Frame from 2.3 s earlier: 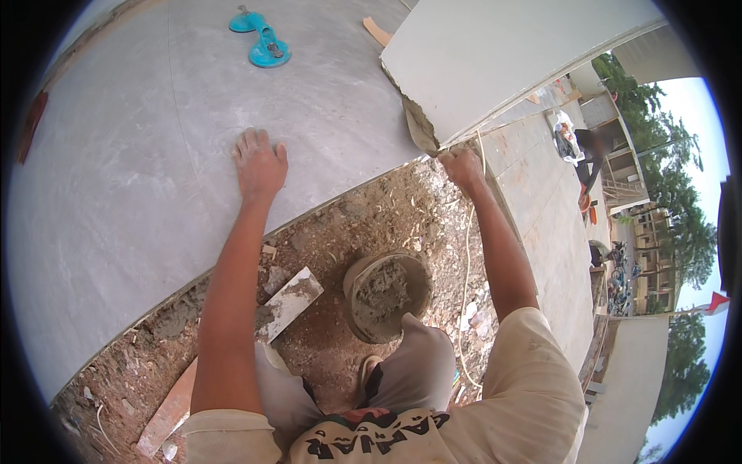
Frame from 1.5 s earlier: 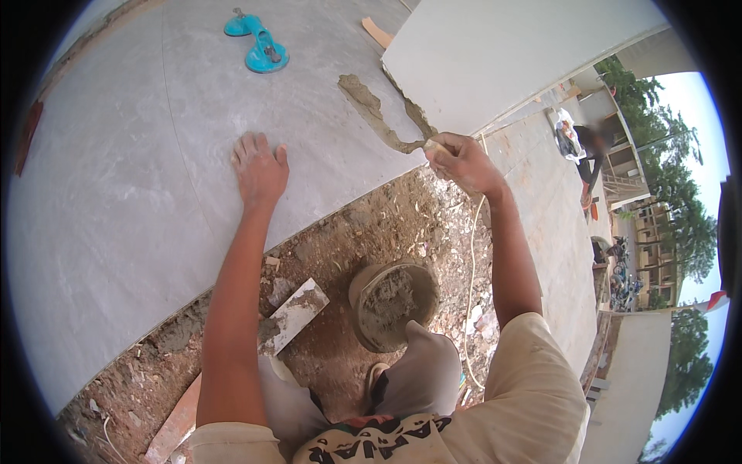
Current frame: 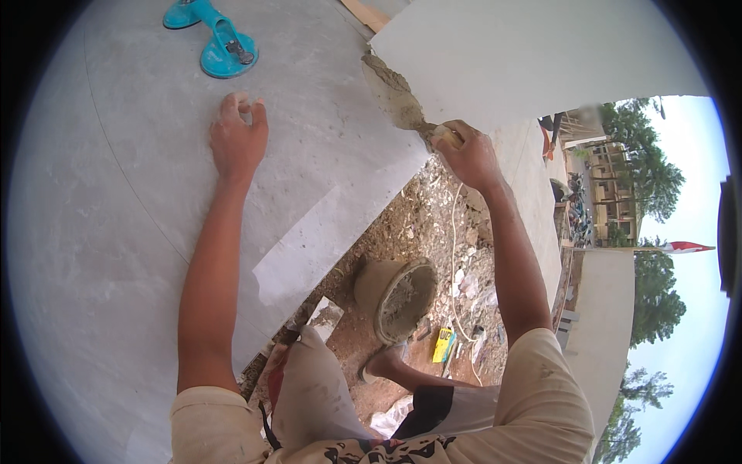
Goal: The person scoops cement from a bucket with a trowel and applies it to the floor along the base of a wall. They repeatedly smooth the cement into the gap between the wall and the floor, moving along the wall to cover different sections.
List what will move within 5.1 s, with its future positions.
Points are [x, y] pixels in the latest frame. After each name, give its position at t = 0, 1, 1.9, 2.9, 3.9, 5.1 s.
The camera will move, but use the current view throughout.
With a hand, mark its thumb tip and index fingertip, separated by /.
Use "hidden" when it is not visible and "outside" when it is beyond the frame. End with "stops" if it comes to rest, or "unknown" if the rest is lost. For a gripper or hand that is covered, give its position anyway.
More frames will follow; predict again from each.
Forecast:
pointed steel trowel with wooden handle: [408, 113] [437, 88] [404, 87] [391, 67] [387, 56] [403, 85]
right hand: [439, 138]/[445, 132] [444, 131]/[459, 122] [415, 122]/[425, 102] [400, 102]/[409, 82] [393, 93]/[405, 73] [412, 113]/[418, 110]

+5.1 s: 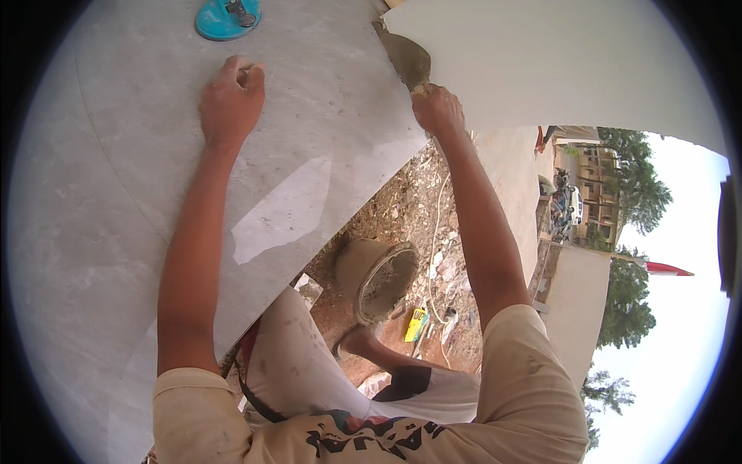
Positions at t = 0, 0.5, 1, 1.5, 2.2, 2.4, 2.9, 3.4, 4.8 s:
pointed steel trowel with wooden handle: [412, 65] [449, 112] [442, 118] [446, 150] [450, 139] [463, 132] [449, 138] [455, 129] [456, 136]
right hand: [417, 96]/[423, 93] [450, 153]/[461, 140] [446, 154]/[456, 141] [446, 192]/[459, 178] [452, 178]/[462, 164] [460, 178]/[472, 164] [451, 180]/[462, 166] [451, 173]/[463, 159] [453, 178]/[464, 166]

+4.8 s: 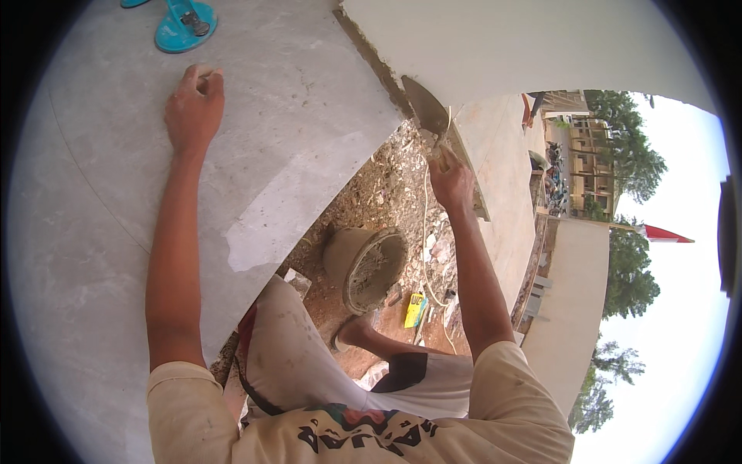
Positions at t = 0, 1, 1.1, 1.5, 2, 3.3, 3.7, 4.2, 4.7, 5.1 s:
pointed steel trowel with wooden handle: [431, 115] [408, 95] [415, 94] [405, 104] [426, 93] [376, 46] [368, 37] [371, 39] [403, 82] [395, 58]
right hand: [431, 158]/[443, 145] [416, 135]/[427, 120] [420, 137]/[432, 122] [405, 139]/[419, 121] [418, 142]/[435, 126] [379, 84]/[392, 71] [369, 72]/[379, 65] [375, 70]/[383, 65] [407, 115]/[416, 106] [404, 95]/[412, 84]

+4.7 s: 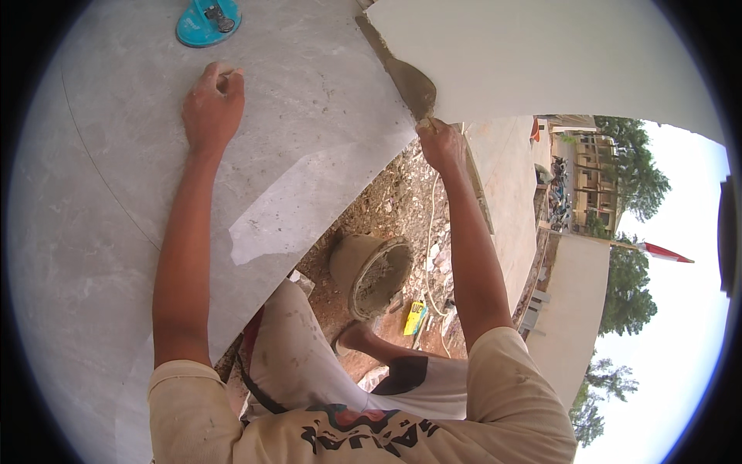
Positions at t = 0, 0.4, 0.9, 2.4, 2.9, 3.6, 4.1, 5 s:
pointed steel trowel with wooden handle: [420, 94] [414, 70] [437, 124] [421, 97] [428, 102] [437, 116] [454, 125] [443, 95]
right hand: [422, 127]/[431, 119] [421, 108]/[428, 97] [442, 160]/[453, 151] [423, 131]/[434, 119] [430, 141]/[442, 129] [441, 160]/[453, 150] [452, 169]/[463, 157] [450, 141]/[460, 129]

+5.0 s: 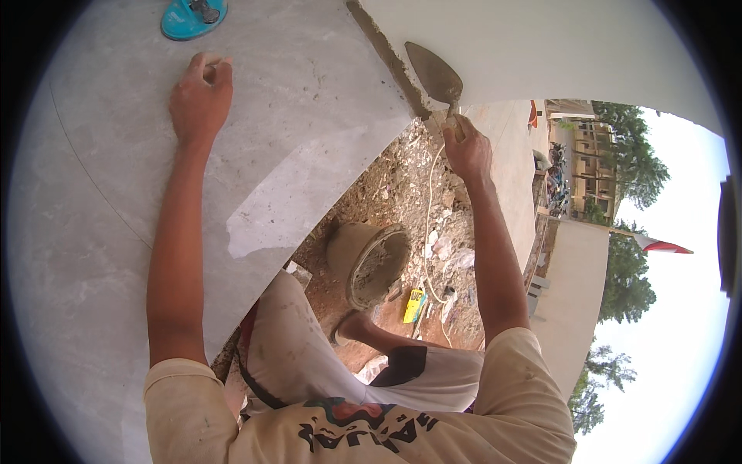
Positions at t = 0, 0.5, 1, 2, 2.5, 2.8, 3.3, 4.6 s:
pointed steel trowel with wooden handle: [441, 80] [439, 116] [423, 93] [417, 34] [387, 33] [416, 78] [452, 121] [431, 94]
right hand: [449, 127]/[459, 115] [449, 156]/[459, 143] [429, 132]/[441, 120] [421, 79]/[432, 69] [396, 63]/[405, 61] [422, 110]/[433, 101] [451, 164]/[463, 154] [442, 133]/[454, 122]

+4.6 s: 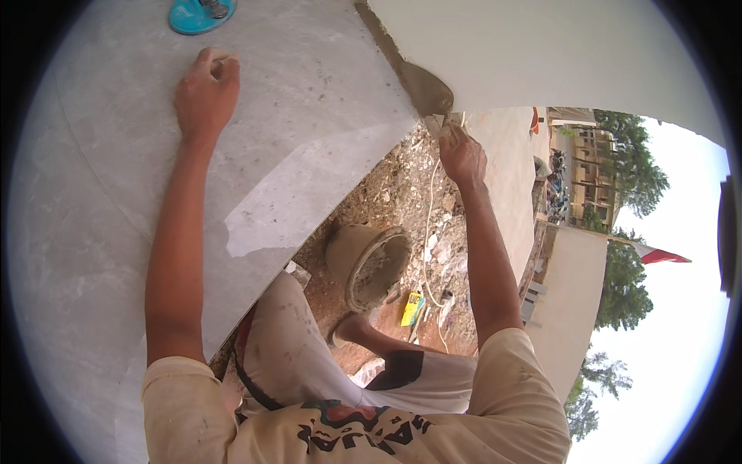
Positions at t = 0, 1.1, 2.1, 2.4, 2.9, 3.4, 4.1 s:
pointed steel trowel with wooden handle: [432, 95] [439, 127] [448, 86] [428, 101] [440, 106] [461, 255] [465, 310]
right hand: [443, 134]/[454, 124] [445, 169]/[456, 158] [446, 136]/[457, 125] [435, 141]/[447, 129] [445, 152]/[458, 141] [457, 301]/[458, 293] [476, 369]/[453, 350]

